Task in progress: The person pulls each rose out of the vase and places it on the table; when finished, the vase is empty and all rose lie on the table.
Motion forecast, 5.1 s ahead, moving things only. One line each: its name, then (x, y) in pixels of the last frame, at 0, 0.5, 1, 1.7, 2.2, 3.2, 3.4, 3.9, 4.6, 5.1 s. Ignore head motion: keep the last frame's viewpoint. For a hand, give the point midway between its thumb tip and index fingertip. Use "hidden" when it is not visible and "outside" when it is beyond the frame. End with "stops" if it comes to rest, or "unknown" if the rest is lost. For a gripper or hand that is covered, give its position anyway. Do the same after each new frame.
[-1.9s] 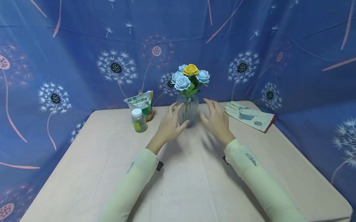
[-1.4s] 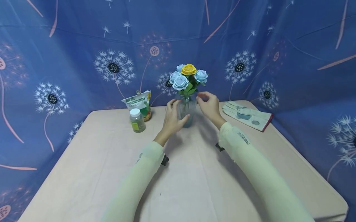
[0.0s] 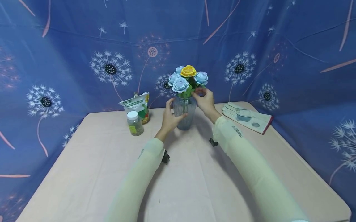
light blue rose: (201, 79) (204, 76) (205, 75) (217, 73) (217, 72) (231, 78) (228, 81) (231, 78) (223, 78) (220, 73)
right hand: (196, 91) (199, 86) (198, 88) (206, 83) (206, 84) (206, 87) (204, 89) (205, 89) (200, 93) (199, 90)

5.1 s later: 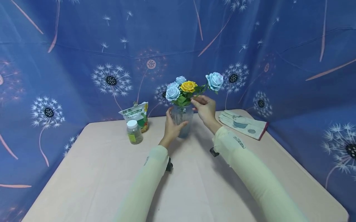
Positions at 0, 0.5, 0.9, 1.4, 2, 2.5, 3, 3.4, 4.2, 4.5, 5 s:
light blue rose: (214, 81) (213, 79) (216, 71) (229, 64) (241, 58) (232, 70) (225, 86) (214, 97) (209, 106) (205, 111) (203, 119)
right hand: (196, 98) (195, 96) (199, 92) (208, 86) (216, 90) (216, 104) (219, 118) (218, 128) (215, 135) (214, 138) (214, 141)

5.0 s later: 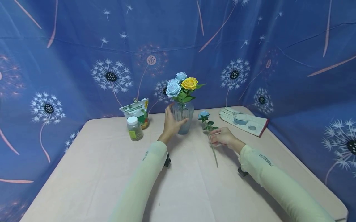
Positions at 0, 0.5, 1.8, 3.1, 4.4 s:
right hand: (214, 138) (214, 140) (208, 124) (191, 95) (189, 93)

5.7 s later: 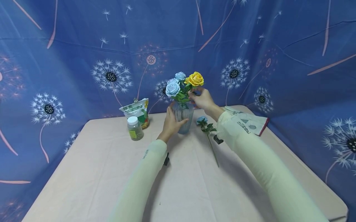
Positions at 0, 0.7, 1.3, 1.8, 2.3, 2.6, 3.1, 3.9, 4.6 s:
large yellow rose: (195, 80) (193, 80) (192, 80) (192, 79) (205, 77) (202, 77) (208, 64) (230, 45) (228, 64)
right hand: (192, 91) (189, 98) (188, 97) (188, 97) (189, 94) (188, 94) (194, 84) (208, 76) (215, 100)

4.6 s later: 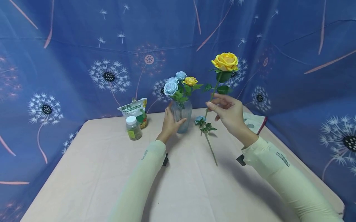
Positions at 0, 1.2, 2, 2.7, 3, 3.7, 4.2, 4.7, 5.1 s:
large yellow rose: (225, 63) (221, 103) (220, 106) (220, 110) (218, 114) (215, 118) stops
right hand: (213, 99) (229, 130) (229, 129) (229, 132) (227, 134) (227, 135) (229, 134) (230, 133) (224, 129)

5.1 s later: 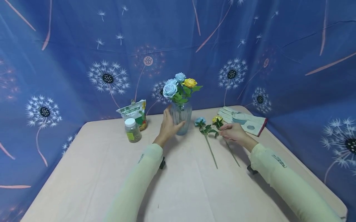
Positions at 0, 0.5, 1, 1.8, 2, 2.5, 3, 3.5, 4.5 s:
light blue rose: (170, 90) (170, 90) (170, 90) (170, 90) (170, 90) (170, 90) (170, 90) (174, 87) (178, 90)
right hand: (224, 130) (208, 124) (196, 108) (188, 98) (184, 100) (180, 102) (181, 103) (185, 95) (185, 101)

